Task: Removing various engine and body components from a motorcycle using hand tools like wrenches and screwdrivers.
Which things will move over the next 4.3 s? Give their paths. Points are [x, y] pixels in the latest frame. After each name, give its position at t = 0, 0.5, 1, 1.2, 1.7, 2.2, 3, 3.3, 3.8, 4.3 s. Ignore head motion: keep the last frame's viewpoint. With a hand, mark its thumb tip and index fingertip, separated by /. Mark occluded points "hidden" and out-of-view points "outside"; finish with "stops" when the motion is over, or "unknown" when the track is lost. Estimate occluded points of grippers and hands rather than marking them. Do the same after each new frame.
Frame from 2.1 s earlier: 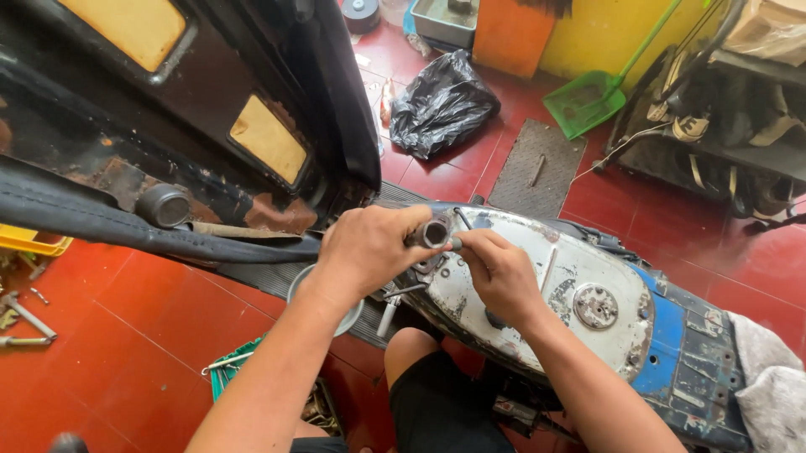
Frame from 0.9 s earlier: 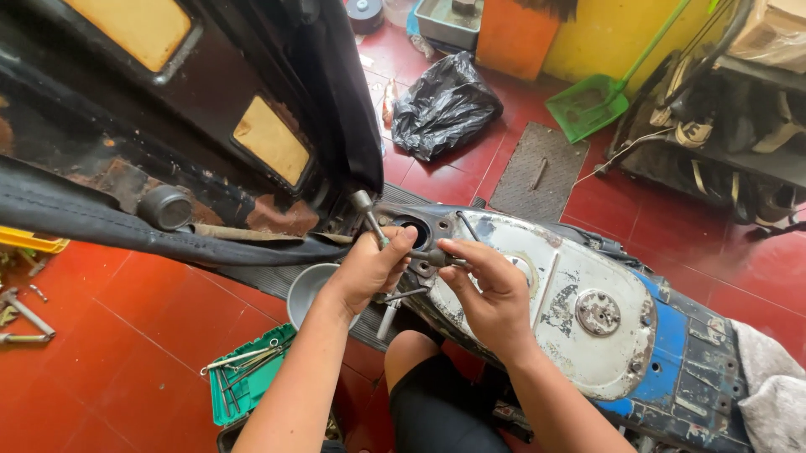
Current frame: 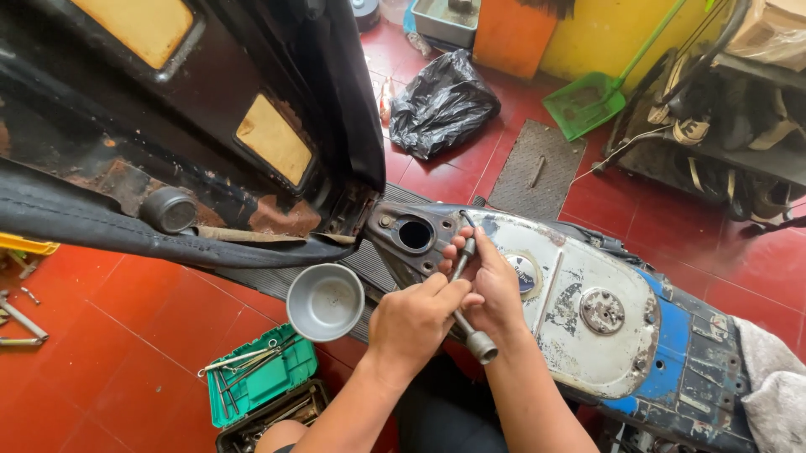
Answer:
Y-shaped metal socket wrench: [456, 299] [425, 279] [422, 312] [429, 300] [396, 266] [406, 268] [457, 277] [472, 306] [472, 282] [476, 274]
left hand: [468, 300]/[468, 289] [449, 280]/[453, 282] [441, 306]/[440, 287] [441, 291]/[433, 274] [421, 247]/[427, 263] [400, 233]/[426, 278] [358, 254]/[388, 234] [451, 254]/[457, 246] [424, 242]/[442, 246] [422, 239]/[438, 243]
right hand: [483, 228]/[467, 232] [475, 218]/[453, 229] [468, 290]/[456, 293] [474, 270]/[455, 256] [466, 248]/[451, 237] [473, 263]/[458, 241] [484, 213]/[462, 202] [456, 240]/[444, 209] [442, 270]/[452, 285] [436, 265]/[447, 263]

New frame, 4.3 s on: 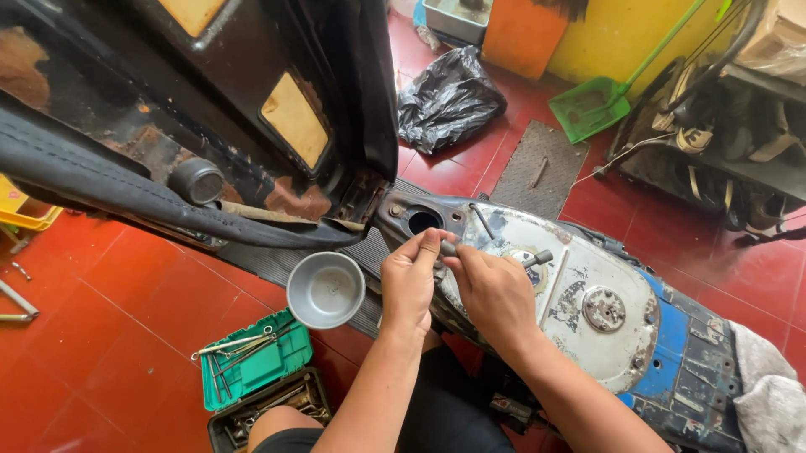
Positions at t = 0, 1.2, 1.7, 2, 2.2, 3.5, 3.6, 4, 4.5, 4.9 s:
Y-shaped metal socket wrench: [487, 267] [460, 224] [419, 196] [407, 197] [409, 198] [413, 189] [422, 186] [418, 194] [421, 184] [426, 184]
left hand: [435, 230]/[450, 234] [412, 247]/[421, 237] [377, 240]/[380, 227] [390, 238]/[372, 210] [387, 233]/[375, 208] [403, 215]/[399, 202] [403, 215]/[398, 201] [416, 226]/[407, 208] [411, 218]/[399, 200] [407, 214]/[402, 202]
right hand: [448, 255]/[458, 255] [458, 196]/[436, 190] [415, 211]/[414, 205] [407, 209]/[415, 198] [402, 213]/[411, 202] [396, 176]/[444, 103] [403, 182]/[439, 120] [399, 218]/[402, 211] [400, 209]/[420, 194] [409, 207]/[426, 197]

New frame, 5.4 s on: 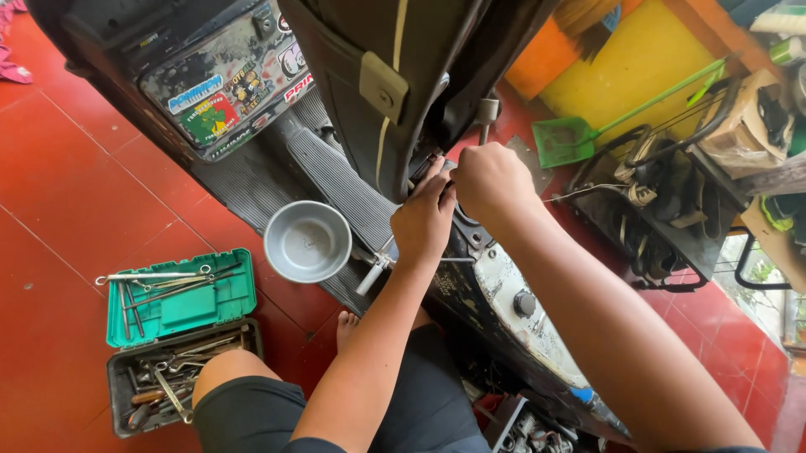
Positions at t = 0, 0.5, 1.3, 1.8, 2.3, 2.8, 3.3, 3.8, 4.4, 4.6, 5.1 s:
Y-shaped metal socket wrench: [481, 164] [487, 170] [475, 168] [486, 165] [470, 176] [503, 163] [485, 161] [489, 155] [499, 145] [498, 147] [483, 154]
left hand: [455, 188]/[451, 172] [460, 186]/[455, 173] [463, 183]/[456, 176] [463, 185]/[455, 172] [457, 181]/[457, 192] [464, 184]/[453, 183] [461, 184]/[452, 170] [461, 187]/[457, 176] stops
right hand: [469, 182]/[475, 177] [482, 185]/[484, 180] [467, 174]/[474, 174] [469, 175]/[478, 169] [479, 166]/[483, 181] [524, 161]/[533, 162] [462, 163]/[466, 164] [461, 171]/[478, 164] [472, 172]/[496, 183] [469, 173]/[497, 184] [464, 173]/[486, 172]

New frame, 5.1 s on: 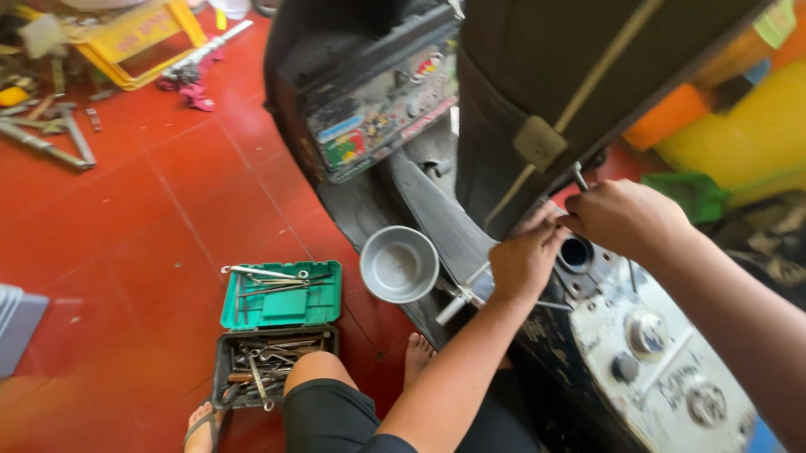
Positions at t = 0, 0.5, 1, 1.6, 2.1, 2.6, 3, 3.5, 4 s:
Y-shaped metal socket wrench: [589, 204] [583, 203] [593, 220] [580, 213] [564, 214] [665, 278] [704, 301] [793, 314] [766, 308]
left hand: [559, 225]/[556, 224] [562, 231]/[555, 224] [559, 236]/[553, 221] [558, 236]/[553, 223] [556, 233]/[551, 223] [659, 273]/[653, 205] [661, 272]/[664, 268] [614, 299]/[614, 277] [612, 283]/[614, 279]
right hand: [567, 220]/[590, 222] [569, 229]/[583, 231] [565, 229]/[582, 227] [563, 222]/[572, 217] [565, 215]/[562, 225] [649, 324]/[658, 322] [718, 328]/[690, 299] [779, 320]/[761, 307] [756, 306]/[733, 299]

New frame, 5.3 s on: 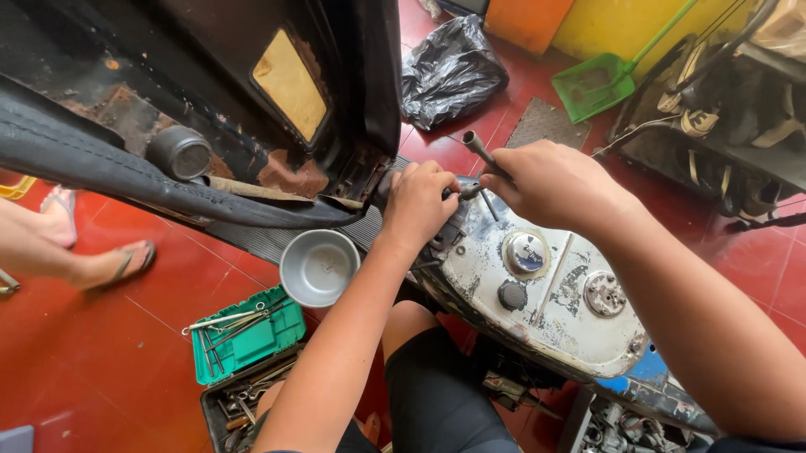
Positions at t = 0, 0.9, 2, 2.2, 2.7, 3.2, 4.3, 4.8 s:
Y-shaped metal socket wrench: [499, 174] [483, 178] [484, 184] [477, 170] [481, 191] [482, 172] stops
left hand: [455, 199]/[456, 194] [468, 204]/[470, 189] [470, 200]/[472, 192] [468, 199]/[473, 194] [467, 202]/[480, 199] [474, 200]/[471, 190] [482, 206]/[475, 172] [474, 202]/[478, 171]
right hand: [492, 180]/[511, 184] [485, 138]/[486, 110] [505, 209]/[470, 176] [470, 179]/[496, 177] [509, 194]/[471, 144] [488, 151]/[531, 160] [489, 167]/[509, 189] [493, 184]/[504, 141]

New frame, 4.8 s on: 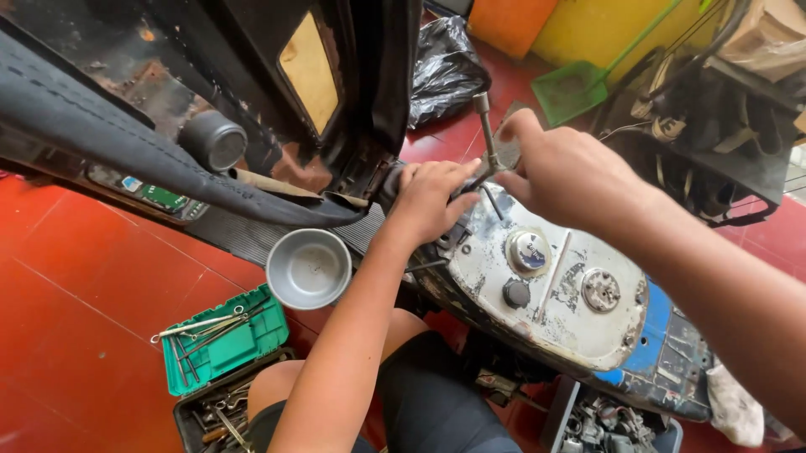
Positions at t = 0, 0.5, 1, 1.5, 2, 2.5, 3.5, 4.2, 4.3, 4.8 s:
Y-shaped metal socket wrench: [494, 165] [486, 167] [487, 162] [493, 167] [483, 163] [490, 170] [492, 178] [478, 170] [478, 163] [491, 180]
left hand: [476, 198]/[481, 165] [470, 203]/[473, 170] [470, 192]/[478, 172] [470, 197]/[474, 180] [473, 195]/[474, 179] [467, 194]/[472, 180] [476, 200]/[473, 184] [472, 198]/[471, 182] [474, 204]/[470, 171] [469, 201]/[472, 183]
right hand: [506, 178]/[517, 135] [502, 175]/[510, 173] [497, 187]/[509, 162] [525, 187]/[508, 159] [519, 165]/[504, 142] [531, 163]/[506, 143] [502, 165]/[511, 177] [498, 184]/[495, 162] [477, 175]/[498, 142] [496, 196]/[506, 179]

